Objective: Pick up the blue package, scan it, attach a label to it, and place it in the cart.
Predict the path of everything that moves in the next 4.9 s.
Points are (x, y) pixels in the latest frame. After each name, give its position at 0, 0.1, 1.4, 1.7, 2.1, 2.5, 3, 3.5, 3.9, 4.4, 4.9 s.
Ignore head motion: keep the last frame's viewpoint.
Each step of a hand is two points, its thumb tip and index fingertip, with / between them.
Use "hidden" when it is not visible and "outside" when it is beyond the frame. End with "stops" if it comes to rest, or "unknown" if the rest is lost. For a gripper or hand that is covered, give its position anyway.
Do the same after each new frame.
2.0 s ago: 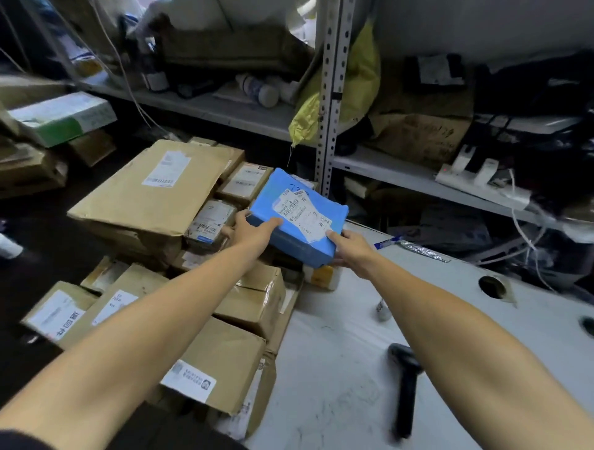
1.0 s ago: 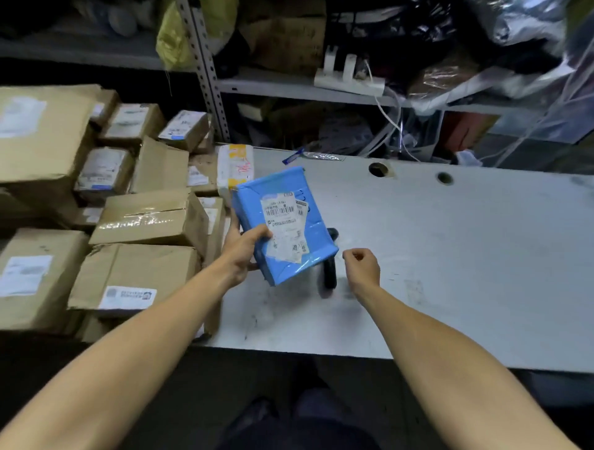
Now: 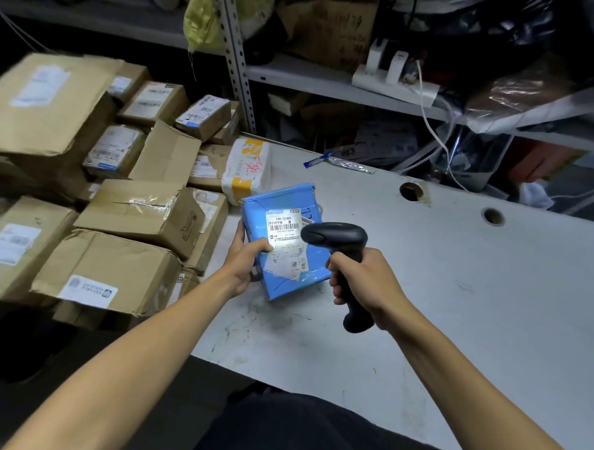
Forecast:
blue package: (286, 241) (287, 242) (295, 295) (293, 288) stops
black barcode scanner: (346, 264) (348, 268) (391, 319) (387, 320) (388, 331) stops
white label roll: (325, 226) (325, 226) (325, 226) (325, 226) (329, 229) (328, 225) (338, 230) (331, 237) (337, 235) (342, 238) (350, 237)
left hand: (270, 249)/(262, 219) (272, 250)/(264, 218) (274, 290)/(286, 269) (283, 274)/(282, 268) (282, 269)/(284, 260) (285, 241)/(276, 228) (328, 213)/(326, 206) (321, 210)/(313, 203) (326, 233)/(327, 218) (322, 226)/(322, 222) (299, 194)/(300, 193)
right hand: (333, 265)/(329, 272) (335, 269)/(332, 277) (384, 301)/(382, 325) (382, 284)/(419, 280) (310, 221)/(345, 216) (312, 214)/(327, 219) (327, 237)/(339, 204) (330, 219)/(330, 214) (330, 226)/(337, 217) (333, 232)/(340, 218) (344, 228)/(349, 215)

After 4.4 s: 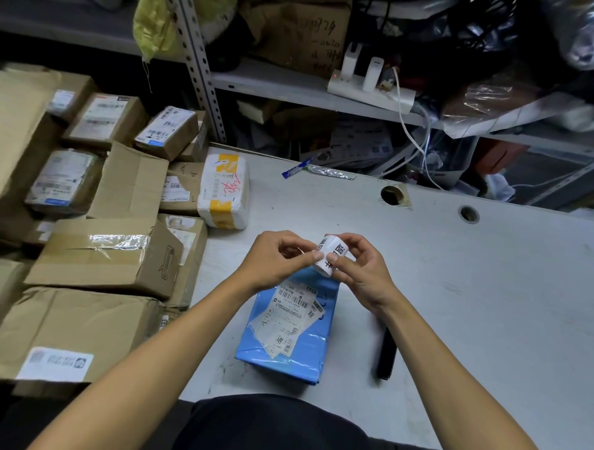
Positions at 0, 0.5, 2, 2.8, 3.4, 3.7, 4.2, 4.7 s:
blue package: (289, 324) (289, 324) (289, 324) (302, 330) outside outside hidden hidden
white label roll: (333, 254) (339, 250) (351, 260) stops
white return label: hidden (298, 222) (305, 331) (307, 359) outside outside outside hidden
left hand: (318, 254)/(317, 248) (288, 219)/(289, 219) (301, 339)/(300, 317) (273, 338)/(280, 316) outside outside outside unknown
right hand: (328, 257)/(335, 242) (338, 249)/(341, 234) (311, 335)/(322, 330) (341, 351)/(343, 330) outside outside unknown

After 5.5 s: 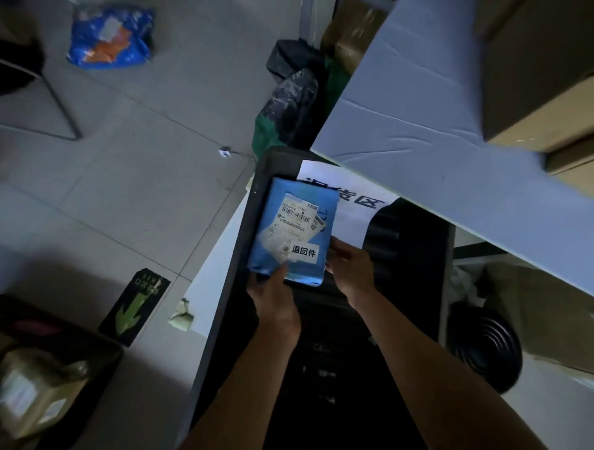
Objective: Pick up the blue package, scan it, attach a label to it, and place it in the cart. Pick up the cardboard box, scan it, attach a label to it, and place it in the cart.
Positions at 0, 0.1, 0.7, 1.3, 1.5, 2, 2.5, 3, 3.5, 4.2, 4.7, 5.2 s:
blue package: (294, 231) (295, 230) (308, 245) hidden hidden hidden hidden hidden hidden hidden hidden hidden
left hand: (288, 264)/(271, 265) (290, 270)/(277, 263) (347, 274)/(335, 258) unknown
right hand: (325, 255)/(320, 241) (323, 255)/(316, 242) (384, 280)/(385, 261) unknown

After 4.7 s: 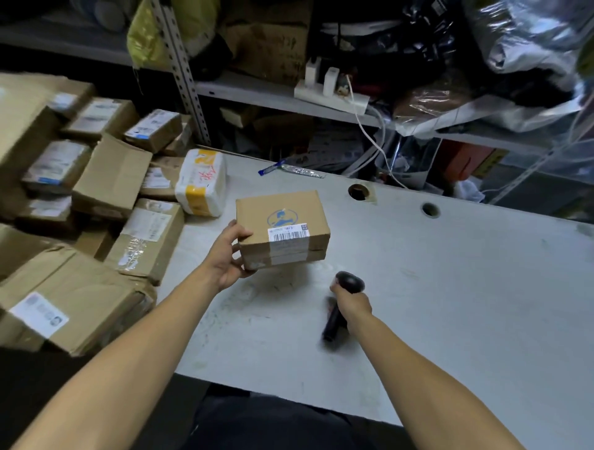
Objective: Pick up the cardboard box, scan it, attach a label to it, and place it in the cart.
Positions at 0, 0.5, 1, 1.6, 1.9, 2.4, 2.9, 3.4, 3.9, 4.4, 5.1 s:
black barcode scanner: (341, 304) (357, 243) (356, 242) (369, 280) (369, 306) stops
white label roll: (314, 246) (314, 246) (314, 246) (314, 246) (314, 246) (313, 249) (327, 234) (331, 237) (317, 274) (316, 282) (316, 282)
taped cardboard box with blue logo: (282, 228) (273, 198) (278, 199) (265, 227) (255, 244) (252, 242) stops
white return label: hidden hidden hidden hidden hidden hidden hidden hidden (291, 216) (291, 247) (290, 241)
left hand: (252, 233)/(253, 226) (247, 214)/(229, 203) (253, 211)/(229, 197) (237, 238)/(226, 224) (229, 253)/(226, 240) (234, 245)/(204, 235) (331, 240)/(323, 220) (317, 231)/(319, 233) (278, 219)/(281, 218) (291, 255)/(294, 236) (269, 249)/(268, 241)
right hand: (331, 283)/(336, 298) (341, 233)/(339, 247) (337, 230)/(340, 247) (356, 269)/(359, 283) (351, 284)/(373, 288) (321, 252)/(306, 233) (326, 216)/(324, 235) (324, 235)/(323, 238) (314, 282)/(315, 269) (304, 237)/(296, 230) (295, 237)/(299, 241)

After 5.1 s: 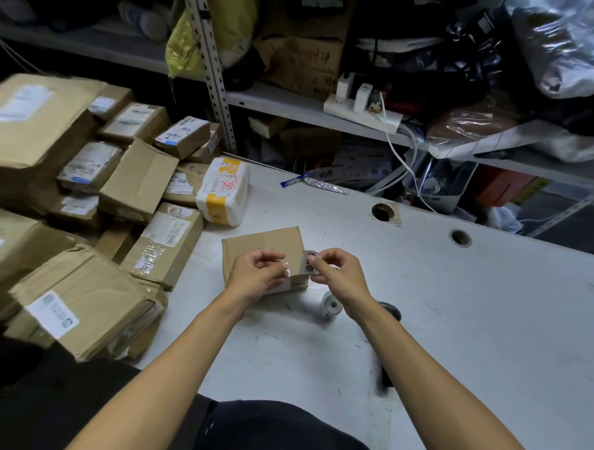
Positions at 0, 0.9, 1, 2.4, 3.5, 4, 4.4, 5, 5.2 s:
taped cardboard box with blue logo: (265, 260) (265, 260) (261, 258) outside hidden hidden hidden hidden hidden
white return label: (306, 263) (278, 247) (279, 247) outside hidden hidden hidden hidden hidden
left hand: (284, 268)/(284, 260) (275, 247)/(261, 237) (268, 248)/(245, 228) outside unknown
right hand: (311, 259)/(315, 264) (295, 248)/(305, 244) (302, 248)/(309, 238) outside unknown

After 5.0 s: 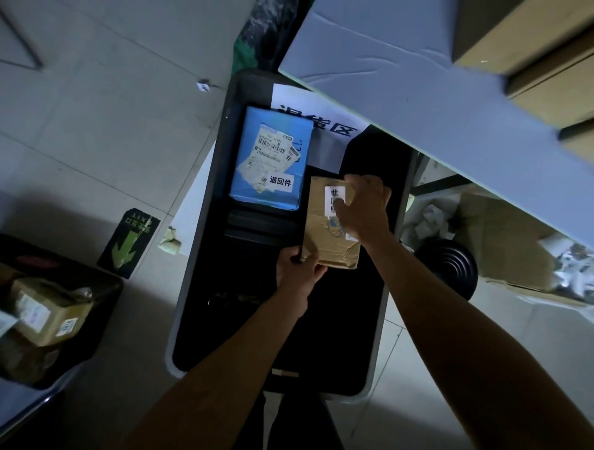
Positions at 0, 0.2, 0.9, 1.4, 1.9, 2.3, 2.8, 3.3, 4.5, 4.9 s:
taped cardboard box with blue logo: (332, 222) (335, 180) (334, 163) (339, 161) (339, 161) hidden hidden hidden hidden hidden
white return label: (335, 199) (339, 161) (336, 145) (338, 148) (338, 148) hidden hidden hidden hidden hidden
left hand: (319, 255)/(308, 250) (311, 216)/(304, 211) (319, 214)/(319, 201) (376, 218)/(382, 202) outside outside outside outside outside outside
right hand: (337, 201)/(345, 178) (334, 182)/(370, 164) (328, 197)/(357, 174) (390, 220)/(389, 214) outside outside outside outside outside outside

